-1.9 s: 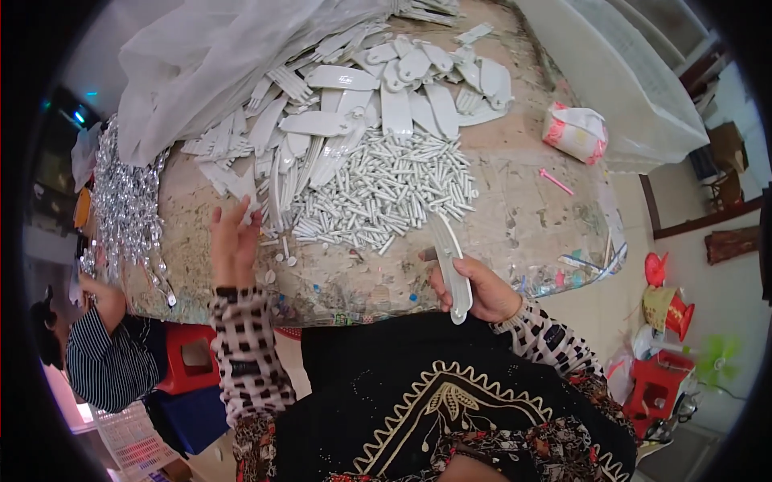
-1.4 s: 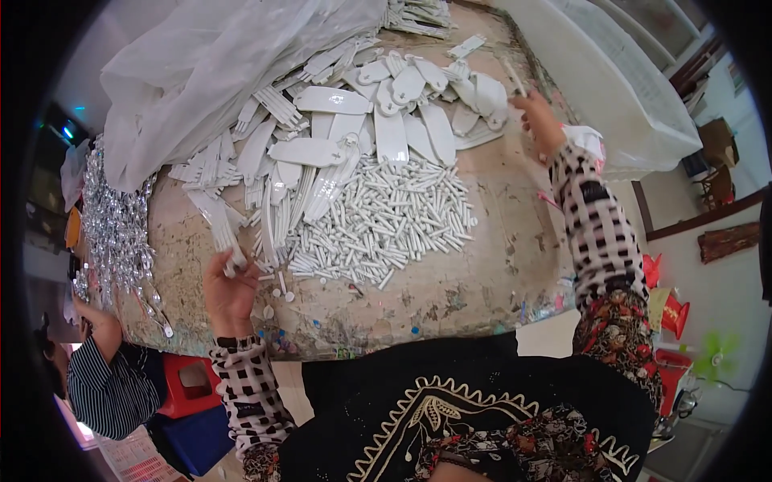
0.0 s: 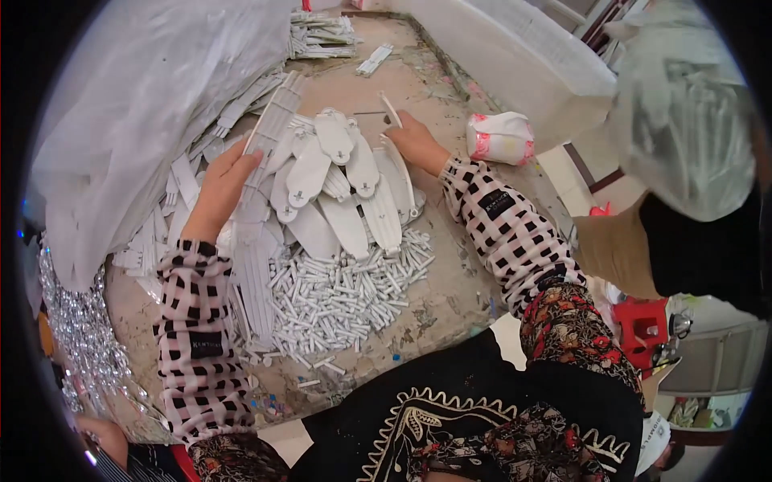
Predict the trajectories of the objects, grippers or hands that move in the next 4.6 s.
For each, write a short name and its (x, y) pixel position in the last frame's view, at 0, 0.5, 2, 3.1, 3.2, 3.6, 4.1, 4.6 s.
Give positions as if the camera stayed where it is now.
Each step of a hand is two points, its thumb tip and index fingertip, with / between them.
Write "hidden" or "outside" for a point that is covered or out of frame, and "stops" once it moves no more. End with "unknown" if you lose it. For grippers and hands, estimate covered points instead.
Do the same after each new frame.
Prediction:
curved white plastic plate: (392, 112) (415, 285) (452, 332) (498, 246) (498, 244) (498, 99) (483, 160) (469, 170)
ribbed white plastic bracket: (273, 124) (193, 370) (318, 403) (312, 414) (312, 417) (313, 412) (312, 400) (311, 407)
left hand: (254, 157)/(257, 144) (211, 390)/(213, 377) (329, 416)/(341, 402) (328, 432)/(340, 415) (327, 435)/(340, 418) (328, 430)/(340, 414) (327, 419)/(340, 403) (328, 426)/(339, 408)
right hand: (385, 135)/(383, 122) (424, 294)/(418, 268) (454, 340)/(459, 316) (478, 256)/(544, 216) (474, 255)/(540, 212) (461, 121)/(522, 89) (448, 181)/(493, 138) (445, 187)/(479, 150)

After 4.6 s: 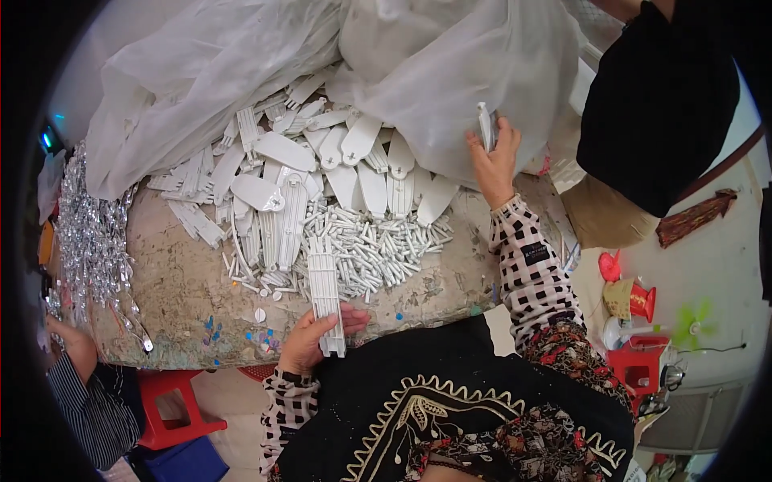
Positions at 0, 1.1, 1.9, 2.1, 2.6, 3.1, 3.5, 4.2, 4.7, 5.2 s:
curved white plastic plate: (486, 127) (521, 97) (519, 94) (508, 117) (414, 243) (426, 228) (394, 272) (375, 262) (379, 276) (381, 280)
ribbed white plastic bracket: (324, 296) (343, 287) (339, 292) (332, 298) (354, 282) (370, 253) (349, 282) (347, 278) (362, 288) (366, 289)
left hand: (335, 316)/(349, 306) (352, 307)/(365, 299) (347, 308)/(360, 300) (341, 317)/(354, 307) (338, 284)/(371, 279) (344, 297)/(344, 255) (368, 307)/(337, 238) (323, 258)/(338, 234) (354, 278)/(350, 245) (361, 282)/(355, 247)
right hand: (469, 135)/(494, 115) (513, 101)/(531, 95) (514, 102)/(522, 94) (502, 127)/(506, 113) (396, 244)/(396, 218) (410, 216)/(410, 198) (378, 260)/(373, 255) (380, 288)/(372, 244) (382, 306)/(376, 272) (384, 309)/(376, 269)

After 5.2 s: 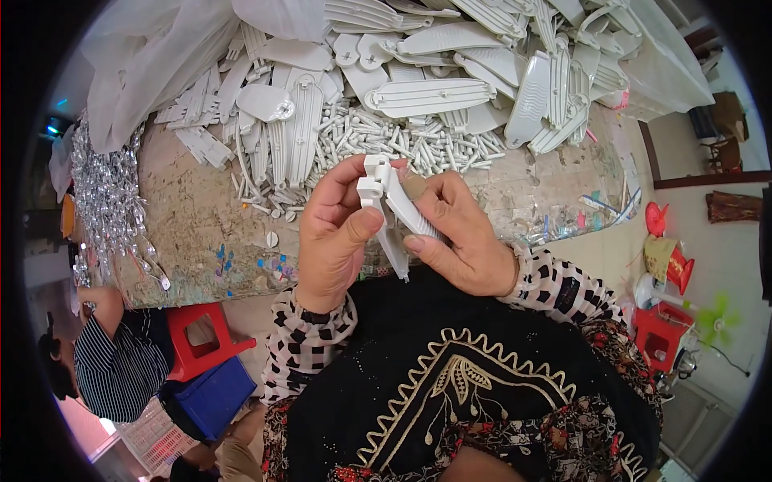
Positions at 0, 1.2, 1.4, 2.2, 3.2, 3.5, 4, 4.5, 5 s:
curved white plastic plate: (408, 205) (447, 239) (430, 224) (417, 229) (404, 235) (412, 235) (471, 184) (738, 231) (650, 176)
ribbed white plastic bracket: (384, 221) (444, 252) (430, 236) (418, 238) (407, 242) (414, 241) hidden hidden hidden
small white plastic pin: hidden hidden hidden (448, 209) hidden hidden (448, 117) hidden hidden
left hand: (374, 212)/(370, 155) (445, 268)/(435, 248) (430, 255)/(414, 242) (402, 256)/(399, 235) (387, 256)/(384, 246) (396, 254)/(394, 243) (487, 185)/(474, 148) (528, 214)/(529, 211) (522, 213)/(523, 217)
right hand: (410, 248)/(401, 188) (475, 242)/(474, 226) (472, 212)/(469, 202) (463, 218)/(459, 206) (370, 199)/(383, 196) (376, 196)/(387, 191) (477, 255)/(463, 230) (678, 216)/(675, 204) (645, 225)/(648, 223)

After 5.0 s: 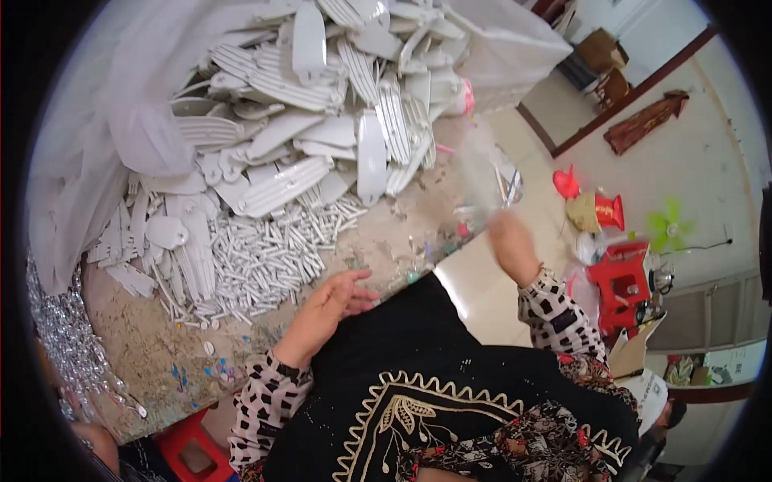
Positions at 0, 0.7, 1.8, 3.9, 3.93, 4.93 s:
curved white plastic plate: (283, 187) (283, 187) (343, 267) (337, 196) (336, 199) (261, 295)
ribbed white plastic bracket: hidden hidden hidden (127, 318) (126, 319) (169, 348)
left hand: (345, 280)/(364, 279) (305, 323)/(321, 309) (148, 276)/(153, 247) (134, 318)/(124, 319) (132, 319)/(125, 319) (154, 352)/(150, 329)
right hand: (497, 222)/(504, 217) (446, 15)/(429, 19) (326, 290)/(304, 275) (249, 249)/(250, 225) (251, 250)/(252, 226) (222, 342)/(209, 321)

